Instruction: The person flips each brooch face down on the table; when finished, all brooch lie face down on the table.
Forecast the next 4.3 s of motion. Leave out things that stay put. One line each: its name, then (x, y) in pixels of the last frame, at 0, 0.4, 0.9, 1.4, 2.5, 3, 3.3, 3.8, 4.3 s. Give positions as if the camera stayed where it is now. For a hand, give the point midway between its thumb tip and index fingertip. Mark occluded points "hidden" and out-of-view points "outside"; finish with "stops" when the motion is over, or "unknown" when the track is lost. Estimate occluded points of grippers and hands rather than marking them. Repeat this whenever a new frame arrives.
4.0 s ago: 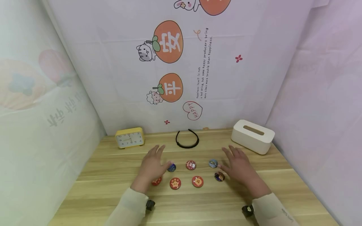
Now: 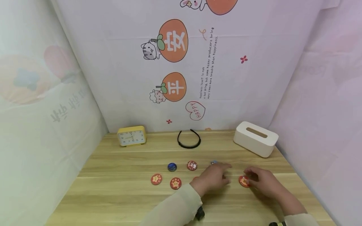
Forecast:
left hand: (235, 172) (237, 174) (240, 175) (243, 177) (247, 182) (247, 176) (246, 173) (246, 175) (250, 178)
right hand: (248, 177) (249, 176) (249, 178) (250, 180) (251, 183) (251, 177) (252, 175) (252, 178) (255, 180)

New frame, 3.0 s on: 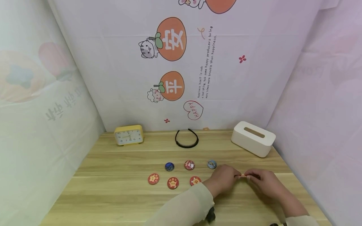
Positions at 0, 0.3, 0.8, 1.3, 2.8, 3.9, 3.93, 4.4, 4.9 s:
dark blue and orange picture brooch: hidden hidden hidden hidden hidden (219, 179) (219, 179) (225, 180) (233, 181)
left hand: (245, 176) (243, 173) (244, 175) (247, 178) (241, 176) (223, 181) (223, 181) (229, 181) (236, 182)

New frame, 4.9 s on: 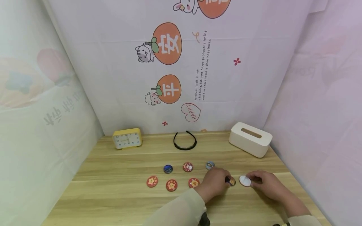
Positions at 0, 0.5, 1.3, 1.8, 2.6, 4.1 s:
left hand: (234, 182) (236, 182) (237, 182) (237, 180) (234, 178) (226, 172)
right hand: (251, 181) (247, 180) (239, 182) (239, 181) (239, 177) (239, 182)

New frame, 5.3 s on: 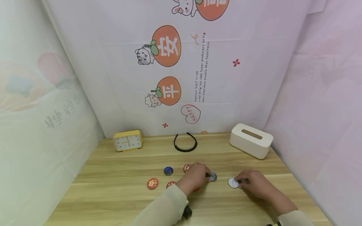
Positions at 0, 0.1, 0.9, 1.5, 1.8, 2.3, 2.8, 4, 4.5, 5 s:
light blue round brooch: (212, 176) (213, 178) (217, 182) (219, 184) stops
left hand: (215, 179) (215, 179) (218, 184) (221, 185) (221, 186) (222, 180) (222, 179) (222, 185) (222, 185) (210, 175)
right hand: (239, 183) (239, 183) (239, 183) (226, 184) (225, 184) (226, 181) (227, 180) (228, 183) stops

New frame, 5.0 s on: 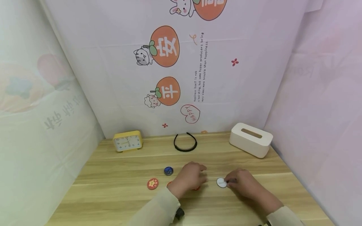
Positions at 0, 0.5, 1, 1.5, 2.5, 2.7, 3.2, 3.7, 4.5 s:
red brooch with yellow paw design: hidden (195, 185) (198, 185) (205, 183) (209, 184) (209, 184) (209, 181) stops
left hand: (210, 174) (198, 186) (200, 186) (207, 183) (210, 183) (211, 183) (210, 181) (211, 176) (211, 180)
right hand: (228, 183) (229, 183) (229, 183) (229, 183) (217, 183) (217, 184) (216, 181) (217, 177) (216, 179)

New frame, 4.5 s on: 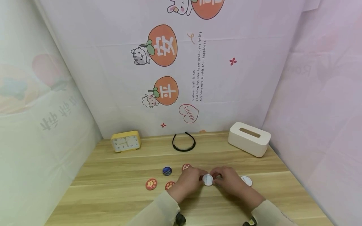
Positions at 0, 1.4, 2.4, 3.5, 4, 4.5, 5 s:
red brooch with white cat: (186, 168) (186, 168) (187, 169) (192, 179) (194, 183) stops
left hand: (210, 180) (210, 181) (190, 169) (195, 178) (197, 183) stops
right hand: (214, 179) (215, 181) (216, 181) (215, 181) (215, 180) (208, 178) (203, 182)

